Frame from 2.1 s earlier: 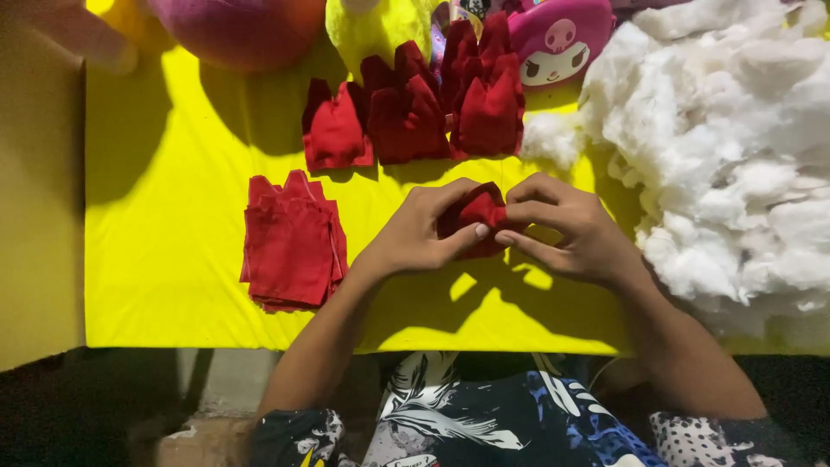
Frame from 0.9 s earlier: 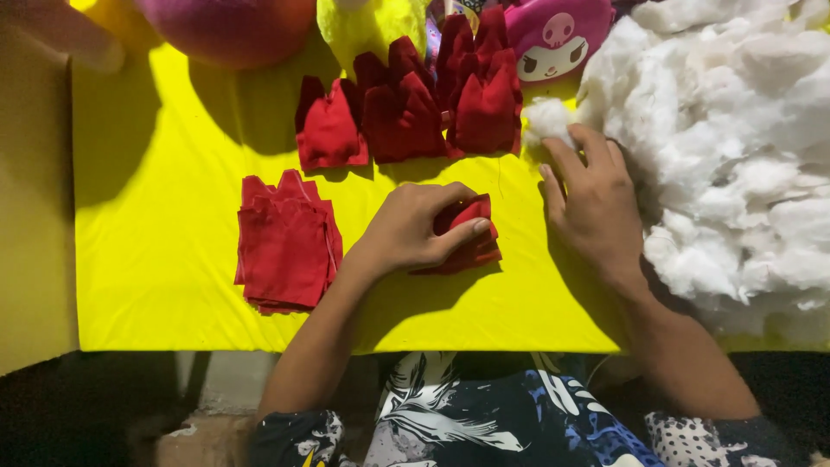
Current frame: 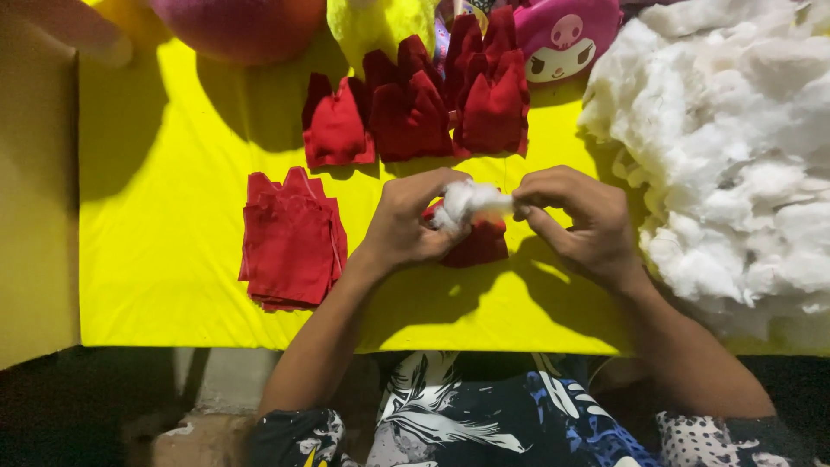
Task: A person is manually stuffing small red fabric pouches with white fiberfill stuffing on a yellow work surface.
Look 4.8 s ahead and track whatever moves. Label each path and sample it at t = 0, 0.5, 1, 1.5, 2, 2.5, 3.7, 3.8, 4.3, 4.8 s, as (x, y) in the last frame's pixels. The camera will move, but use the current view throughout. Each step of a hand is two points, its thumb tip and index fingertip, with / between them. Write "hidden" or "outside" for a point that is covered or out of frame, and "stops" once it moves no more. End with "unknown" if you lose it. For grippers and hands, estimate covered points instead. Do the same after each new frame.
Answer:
red fabric pouch: (472, 239) (472, 239) (472, 239) (472, 239) (472, 239) (472, 239) (477, 223) (478, 221) (481, 205) (481, 210)
white fiberfill clump: (464, 205) (467, 227) (458, 223) (456, 207) (502, 200) (477, 195) (561, 112) stops
small white fiberfill tuft: hidden (509, 189) (534, 179) (518, 200) hidden hidden (521, 205) stops
left hand: (481, 219)/(474, 189) (475, 247)/(486, 224) (465, 242)/(477, 225) (471, 223)/(491, 189) (497, 220)/(507, 157) (487, 205)/(485, 142) (489, 219)/(481, 192) (487, 213)/(485, 189) (486, 197)/(492, 167) (494, 209)/(492, 182)
right hand: (524, 201)/(515, 196) (532, 189)/(531, 171) (548, 174)/(551, 164) (521, 181)/(524, 174) (524, 199)/(545, 202) (506, 233)/(488, 203) (517, 206)/(515, 192) (513, 216)/(511, 193) (522, 206)/(511, 198) (514, 206)/(524, 194)

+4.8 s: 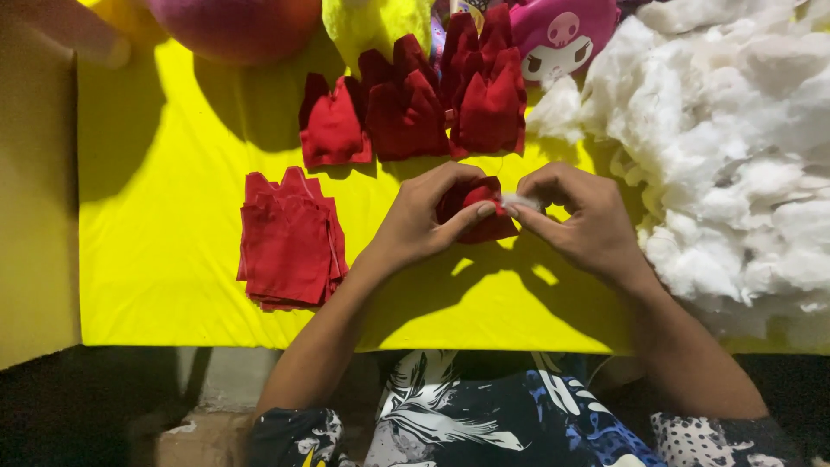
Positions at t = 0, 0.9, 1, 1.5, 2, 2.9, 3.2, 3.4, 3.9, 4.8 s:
red fabric pouch: (476, 210) (478, 218) (479, 219) (480, 219) (482, 215) (487, 231) (484, 223) (477, 212) stops
small white fiberfill tuft: (519, 202) (519, 204) (518, 207) (526, 208) (528, 203) (536, 215) (537, 208) (556, 201) (551, 191) (518, 200)
left hand: (490, 209)/(488, 182) (494, 210)/(495, 190) (495, 210)/(496, 189) (501, 212)/(502, 196) (504, 212)/(503, 183) (504, 246)/(507, 210) (500, 238)/(500, 200) (492, 225)/(490, 190) (491, 221)/(487, 188) (491, 218)/(488, 184)
right hand: (511, 206)/(521, 194) (513, 212)/(504, 191) (510, 218)/(503, 195) (509, 219)/(502, 198) (512, 217)/(507, 193) (512, 227)/(522, 220) (515, 221)/(514, 200) (533, 210)/(538, 162) (527, 213)/(533, 173) (519, 203)/(511, 193)

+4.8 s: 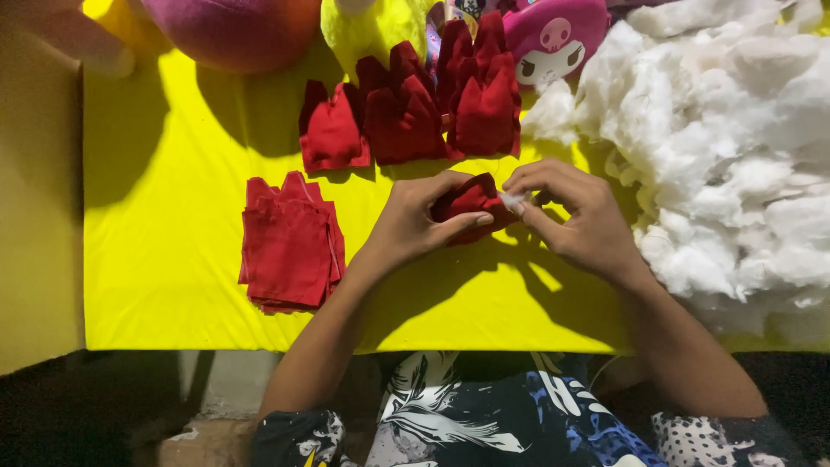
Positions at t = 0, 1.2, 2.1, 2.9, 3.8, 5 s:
red fabric pouch: (472, 209) (473, 218) (471, 216) (464, 232) (479, 220) (476, 218)
left hand: (488, 218)/(484, 186) (494, 226)/(490, 194) (495, 217)/(485, 195) (497, 233)/(493, 214) (491, 219)/(492, 191) (492, 218)/(494, 186)
right hand: (515, 204)/(507, 194) (509, 208)/(499, 200) (500, 210)/(499, 193) (499, 240)/(472, 220) (508, 203)/(498, 199) (494, 225)/(496, 218)

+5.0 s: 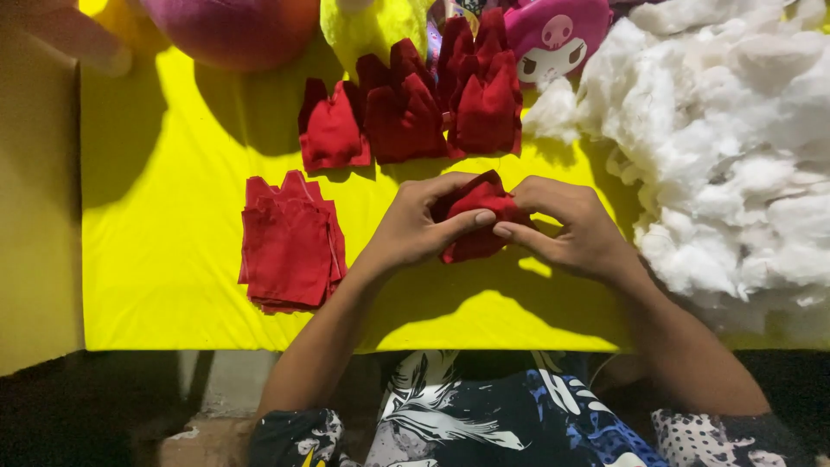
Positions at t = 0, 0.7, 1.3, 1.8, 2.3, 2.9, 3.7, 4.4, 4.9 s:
red fabric pouch: (477, 217) (474, 222) (473, 223) (476, 210) (476, 223) (475, 215) (482, 219) (483, 234) (478, 229)
white fiberfill clump: (551, 113) (551, 113) (551, 113) (551, 113) (551, 113) (551, 113) (544, 121) (488, 183) (494, 174)
left hand: (493, 217)/(495, 185) (490, 217)/(492, 190) (490, 217)/(492, 187) (497, 235)/(495, 180) (491, 243)/(497, 201) (491, 226)/(490, 205) (488, 225)/(487, 200) (495, 230)/(487, 214) (485, 225)/(484, 212)
right hand: (495, 224)/(497, 217) (495, 231)/(500, 240) (499, 241)/(491, 236) (507, 219)/(503, 212) (501, 236)/(503, 244) (506, 219)/(495, 218) (541, 162)/(553, 136) (529, 187)/(517, 177) (526, 188)/(516, 162)

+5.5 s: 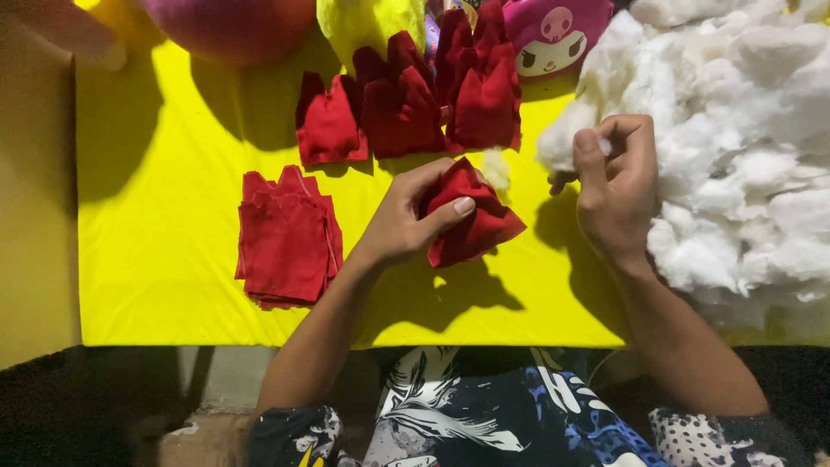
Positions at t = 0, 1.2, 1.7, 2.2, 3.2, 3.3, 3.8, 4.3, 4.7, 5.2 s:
red fabric pouch: (468, 215) (471, 215) (470, 220) (467, 219) (477, 231) (476, 231) (479, 230) (477, 240) (477, 233) (469, 216)
white fiberfill clump: (565, 139) (554, 99) stops
small white fiberfill tuft: (495, 169) (514, 205) (501, 228) (501, 223) (504, 235) (506, 236) (515, 231) (509, 242) (512, 236) (506, 203)
left hand: (474, 205)/(472, 197) (481, 199)/(488, 194) (484, 206)/(496, 192) (490, 223)/(506, 184) (494, 239)/(499, 208) (493, 239)/(498, 209) (491, 240)/(493, 207) (494, 247)/(500, 218) (489, 238)/(495, 210) (483, 218)/(480, 193)
right hand: (593, 130)/(604, 136) (523, 207)/(516, 189) (512, 217)/(494, 215) (503, 210)/(492, 198) (500, 222)/(505, 212) (497, 223)/(501, 212) (505, 227)/(505, 213) (499, 237)/(500, 219) (502, 230)/(494, 217) (511, 210)/(502, 192)

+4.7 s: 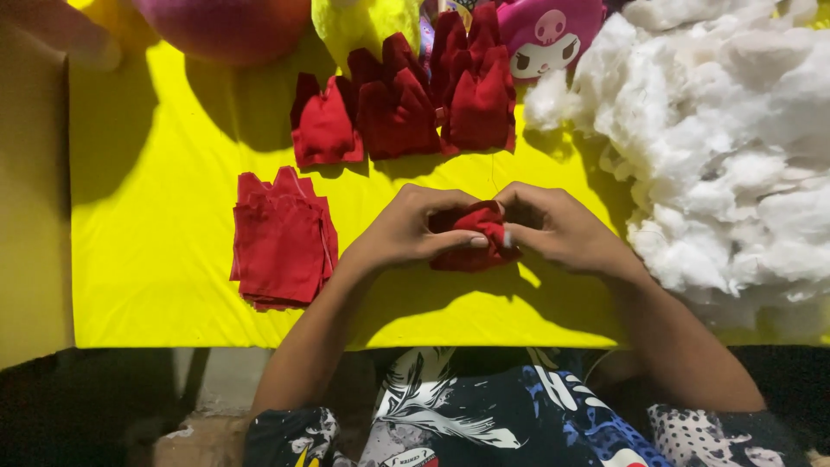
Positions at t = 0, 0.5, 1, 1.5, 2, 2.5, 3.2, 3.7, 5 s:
red fabric pouch: (472, 236) (465, 219) (462, 221) (465, 219) (463, 220) (470, 213) (470, 215) (466, 214) (458, 215)
small white fiberfill tuft: (507, 239) (501, 206) hidden hidden hidden hidden hidden hidden hidden
left hand: (484, 241)/(490, 213) (478, 221)/(476, 196) (479, 218)/(480, 193) (482, 218)/(482, 193) (482, 215)/(483, 189) (485, 225)/(486, 180) (481, 211)/(480, 194) (477, 196)/(480, 191) (460, 173)/(476, 179)
right hand: (497, 232)/(489, 220) (506, 213)/(497, 195) (495, 220)/(478, 205) (495, 214)/(481, 209) (491, 223)/(481, 213) (502, 207)/(499, 197) (493, 214)/(491, 204) (498, 207)/(487, 198) (498, 218)/(482, 197)

